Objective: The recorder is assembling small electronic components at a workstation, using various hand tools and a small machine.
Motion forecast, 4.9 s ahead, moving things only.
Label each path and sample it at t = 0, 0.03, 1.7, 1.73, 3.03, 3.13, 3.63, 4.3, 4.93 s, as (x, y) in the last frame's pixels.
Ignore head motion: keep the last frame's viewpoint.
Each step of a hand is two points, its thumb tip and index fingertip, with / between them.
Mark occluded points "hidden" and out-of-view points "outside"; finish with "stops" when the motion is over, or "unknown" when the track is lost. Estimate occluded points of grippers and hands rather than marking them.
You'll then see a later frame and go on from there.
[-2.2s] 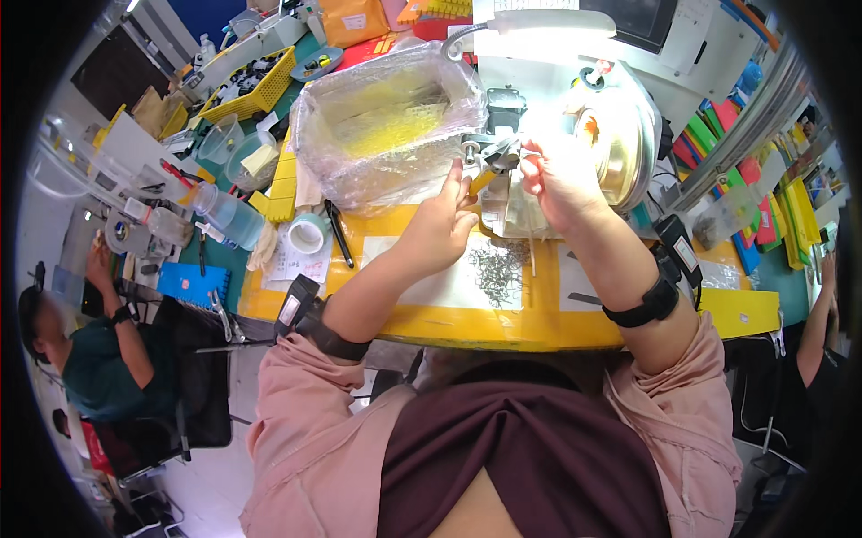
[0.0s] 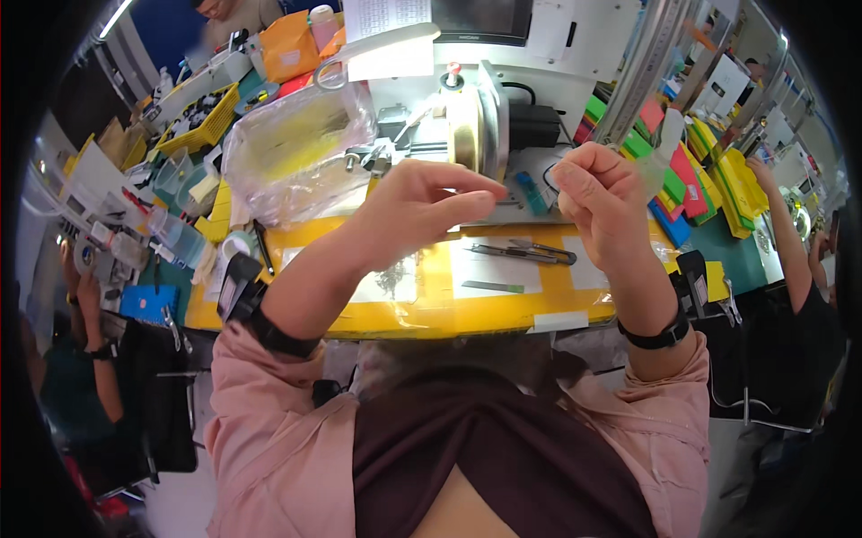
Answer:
left hand: (482, 208)/(494, 205) (492, 203)/(505, 203) (416, 158)/(409, 156) (410, 161)/(404, 162) (349, 171)/(350, 171) (352, 171)/(352, 172) (351, 168)/(357, 169) (375, 138)/(381, 139) (369, 133)/(372, 129)
right hand: (560, 165)/(560, 173) (554, 167)/(554, 174) (486, 147)/(476, 139) (488, 147)/(478, 140) (629, 147)/(627, 153) (627, 148)/(625, 154) (614, 160)/(614, 169) (409, 236)/(408, 224) (418, 145)/(412, 152)

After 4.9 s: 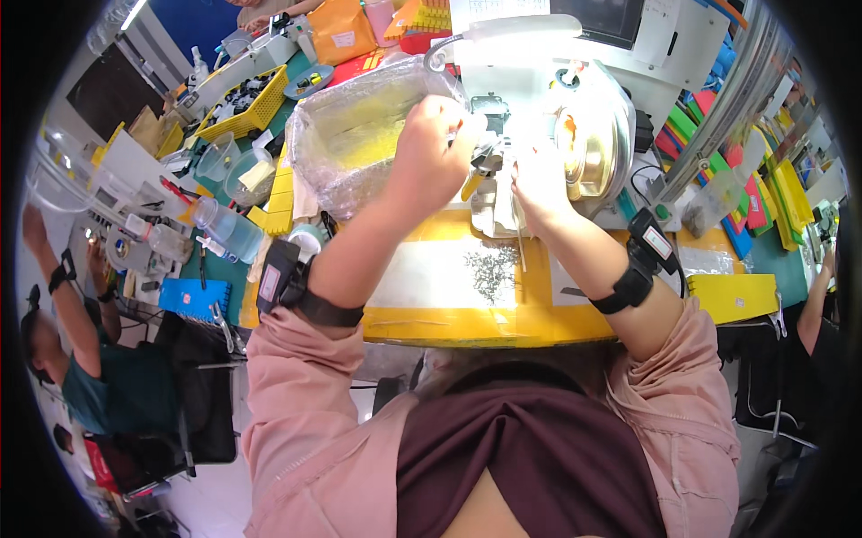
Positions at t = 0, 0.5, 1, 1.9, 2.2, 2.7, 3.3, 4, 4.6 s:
left hand: (475, 122)/(475, 118) (499, 119)/(496, 126) (467, 174)/(466, 175) (491, 140)/(482, 145) (485, 108)/(479, 113) (500, 130)/(489, 135) (468, 97)/(463, 110) (509, 123)/(503, 129) (508, 150)/(501, 150)
right hand: (516, 138)/(509, 145) (511, 159)/(505, 164) (506, 198)/(511, 177) (503, 219)/(510, 196) (508, 160)/(513, 160) (507, 139)/(508, 140) (512, 158)/(516, 164) (507, 120)/(508, 123) (525, 254)/(524, 248)

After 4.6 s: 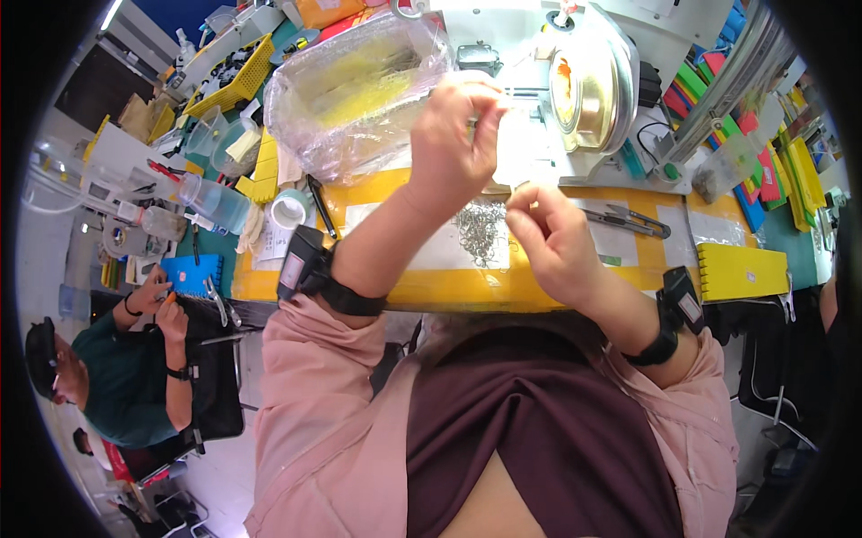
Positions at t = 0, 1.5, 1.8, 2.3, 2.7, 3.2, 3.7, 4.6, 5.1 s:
left hand: (494, 99)/(487, 100) (465, 55)/(450, 56) (474, 71)/(464, 74) (490, 66)/(493, 70) (510, 140)/(509, 154) (472, 80)/(490, 89) (485, 225)/(492, 220) (445, 50)/(453, 58) (506, 73)/(498, 82)
right hand: (516, 213)/(516, 207) (558, 274)/(560, 271) (515, 191)/(516, 156) (488, 100)/(493, 104) (501, 152)/(488, 158) (495, 219)/(489, 223) (496, 131)/(481, 132) (494, 103)/(497, 117) (511, 73)/(507, 73)

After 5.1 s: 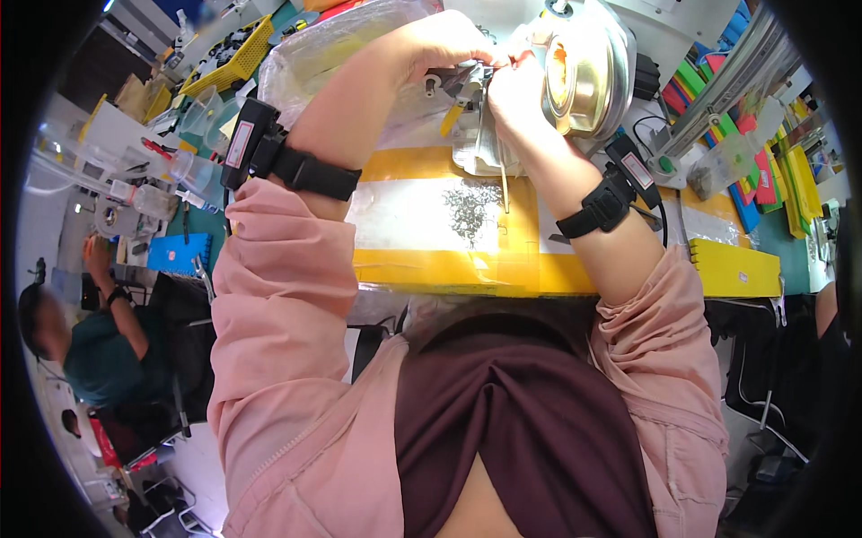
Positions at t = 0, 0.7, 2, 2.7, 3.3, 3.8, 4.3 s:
thin wooden stick: hidden hidden (553, 128) (522, 185) (504, 199) (493, 187) (490, 184)
left hand: (493, 57)/(485, 65) (475, 130)/(470, 132) (474, 120)/(469, 114) (477, 127)/(475, 122) (477, 127)/(476, 122) (420, 91)/(419, 90) (403, 106)/(402, 115)
right hand: (500, 58)/(496, 57) (516, 225)/(499, 189) (599, 168)/(591, 148) (541, 212)/(536, 193) (513, 249)/(514, 216) (501, 247)/(501, 231) (501, 245)/(498, 230)

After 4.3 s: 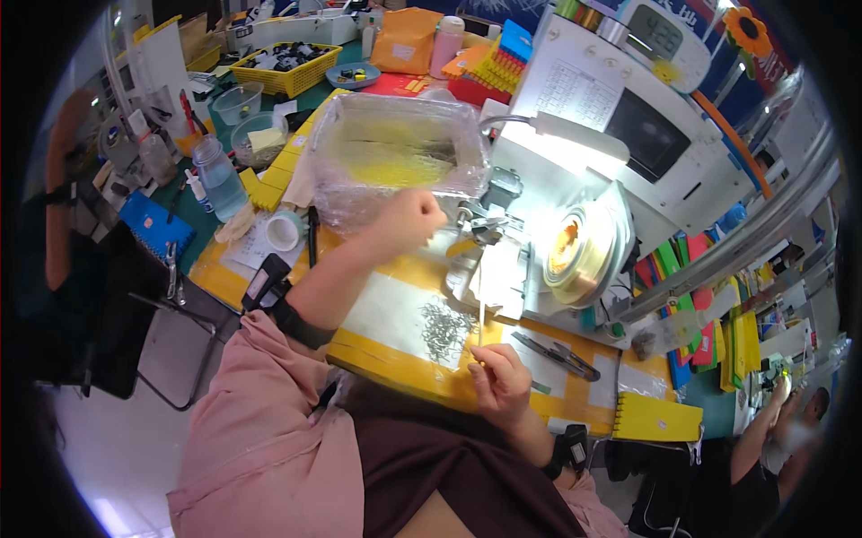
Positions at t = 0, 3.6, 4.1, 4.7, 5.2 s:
left hand: (434, 213)/(430, 221) (416, 184)/(425, 173) (444, 191)/(449, 172) (465, 227)/(469, 223) (453, 185)/(452, 194)

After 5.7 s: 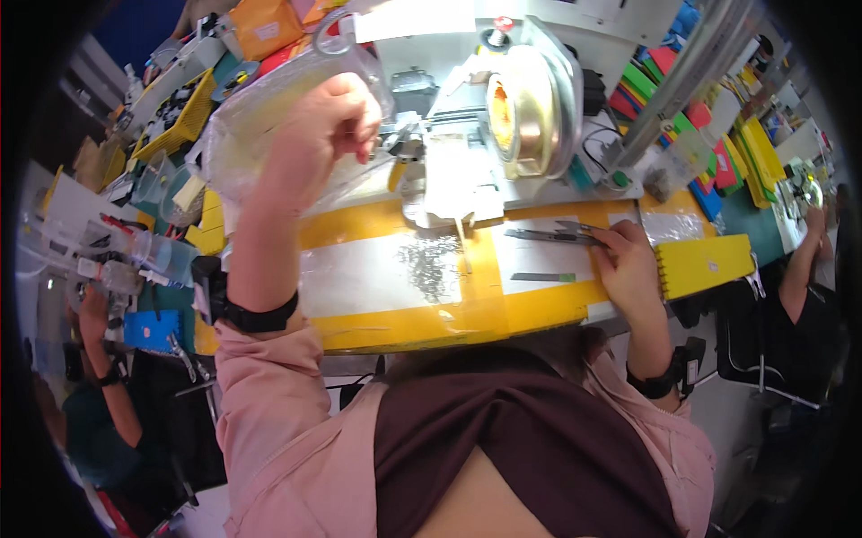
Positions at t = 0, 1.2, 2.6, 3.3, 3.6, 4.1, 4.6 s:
long metal tweezers: (559, 237) (529, 200) (585, 240) (594, 249) stops
left hand: (360, 95)/(359, 115) (401, 87)/(408, 92) (289, 80)/(273, 80) (274, 96)/(258, 103) (343, 111)/(369, 134) (378, 130)/(368, 143) (439, 164)/(431, 161)
right hand: (603, 249)/(601, 234) (480, 178)/(500, 158) (576, 240)/(561, 229) (470, 225)/(463, 202) (445, 140)/(445, 139) (436, 113)/(440, 124) (466, 149)/(461, 155)

